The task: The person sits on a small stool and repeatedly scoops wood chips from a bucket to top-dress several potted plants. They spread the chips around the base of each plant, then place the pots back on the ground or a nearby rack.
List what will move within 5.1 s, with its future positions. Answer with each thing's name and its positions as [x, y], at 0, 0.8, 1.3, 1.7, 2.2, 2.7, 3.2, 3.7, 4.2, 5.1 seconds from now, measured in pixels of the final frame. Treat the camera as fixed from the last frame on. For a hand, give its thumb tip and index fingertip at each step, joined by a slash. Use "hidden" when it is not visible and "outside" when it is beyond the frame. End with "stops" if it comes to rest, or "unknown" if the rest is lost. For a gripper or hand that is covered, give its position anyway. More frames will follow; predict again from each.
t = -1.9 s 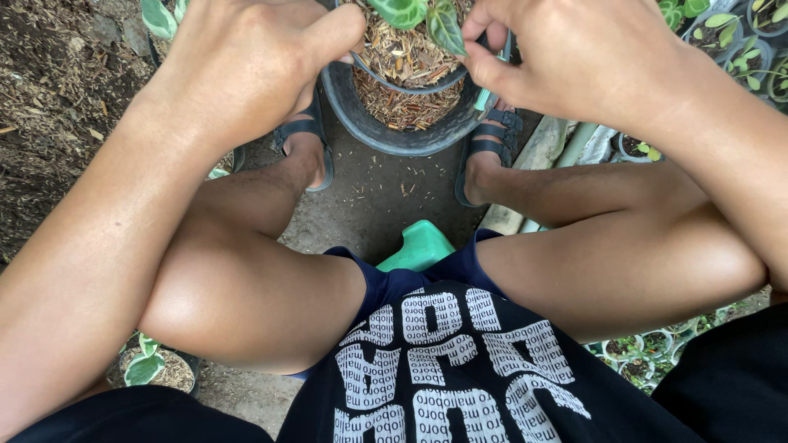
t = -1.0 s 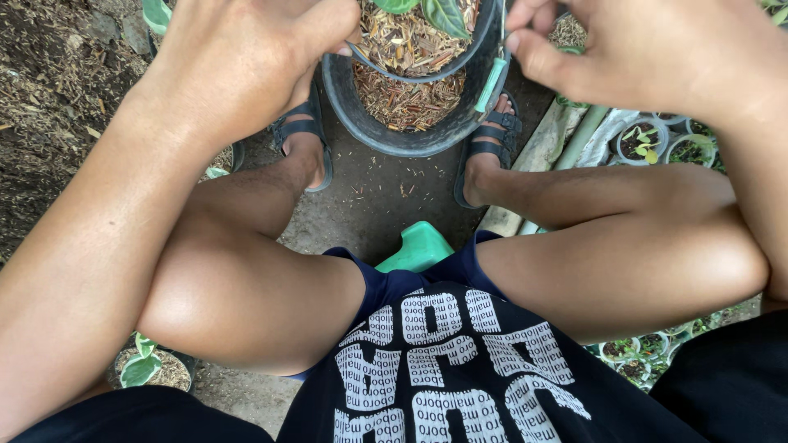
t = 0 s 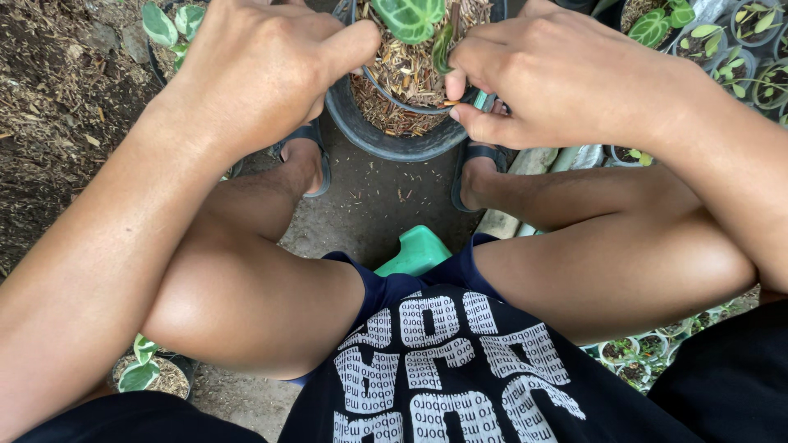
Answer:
black pot with veined-leaf plant: [421, 47] [414, 34] [415, 23] [360, 11] outside outside outside [423, 19] [450, 54] [436, 67]
left hand: [325, 71]/[327, 57] [309, 71]/[317, 53] [324, 73]/[346, 57] [280, 54]/[302, 42] [254, 41]/[268, 30] [282, 42]/[294, 28] outside [342, 23]/outside [377, 47]/[385, 1] [369, 51]/[372, 6]
right hand: [471, 116]/[470, 89] [497, 99]/[495, 74] [449, 98]/[453, 77] [490, 77]/[498, 52] [507, 55]/[519, 28] outside outside [526, 1]/outside [488, 40]/[498, 18] [514, 32]/outside

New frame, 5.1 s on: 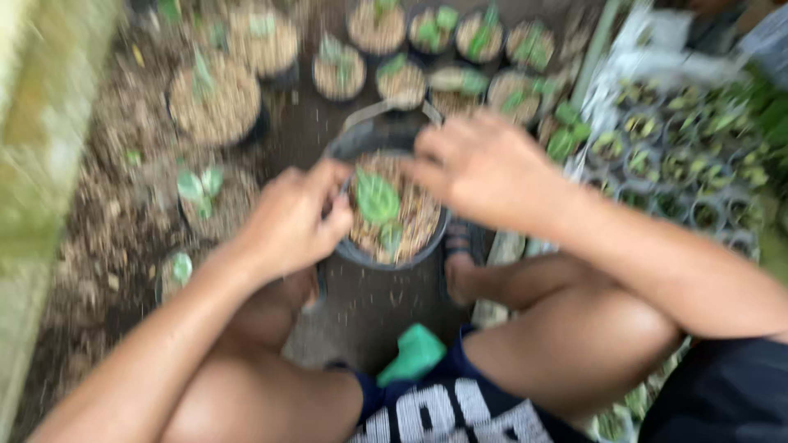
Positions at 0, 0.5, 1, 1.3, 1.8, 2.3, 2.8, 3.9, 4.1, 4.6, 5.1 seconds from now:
black pot with veined-leaf plant: [394, 209] [385, 219] [388, 215] [389, 212] [388, 218] [388, 215] [382, 205] [385, 207] [379, 203] [390, 210] [386, 206]
left hand: [344, 205]/[344, 177] [341, 210]/[342, 185] [337, 208]/[340, 185] [341, 204]/[344, 181] [347, 209]/[350, 188] [342, 206]/[347, 184] [331, 200]/[336, 178] [338, 197]/[343, 176] stops
right hand: [438, 187]/[407, 165] [428, 210]/[419, 191] [437, 190]/[444, 182] [443, 196]/[433, 180] [426, 213]/[412, 193] [410, 200]/[412, 191] [448, 192]/[442, 176] [423, 224]/[417, 214] [424, 208]/[432, 198] [428, 206]/[425, 181] [432, 186]/[438, 182]

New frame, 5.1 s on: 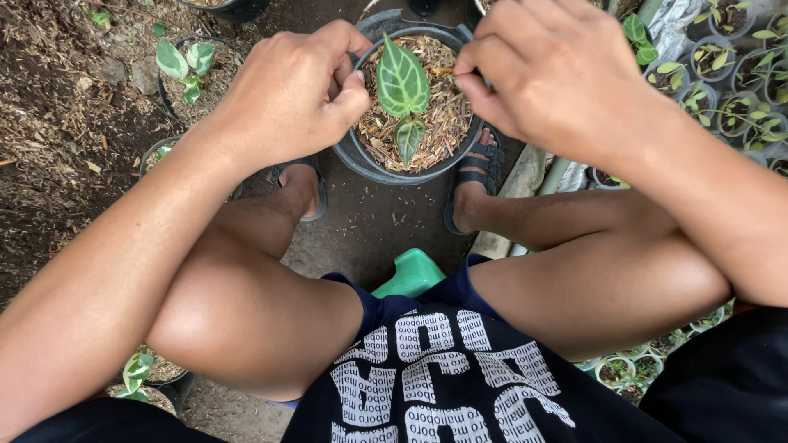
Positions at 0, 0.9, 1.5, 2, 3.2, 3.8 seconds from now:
black pot with veined-leaf plant: [414, 102] [412, 100] [414, 103] [418, 107] [421, 121] [425, 111]
left hand: [354, 81]/[362, 56] [353, 78]/[359, 57] [355, 83]/[361, 59] [361, 85]/[367, 60] [362, 89]/[378, 60] [370, 87]/[378, 58]
right hand: [478, 79]/[488, 73] [464, 104]/[469, 87] [480, 97]/[478, 75] [459, 98]/[470, 81] [467, 93]/[460, 75] [515, 89]/[517, 75]

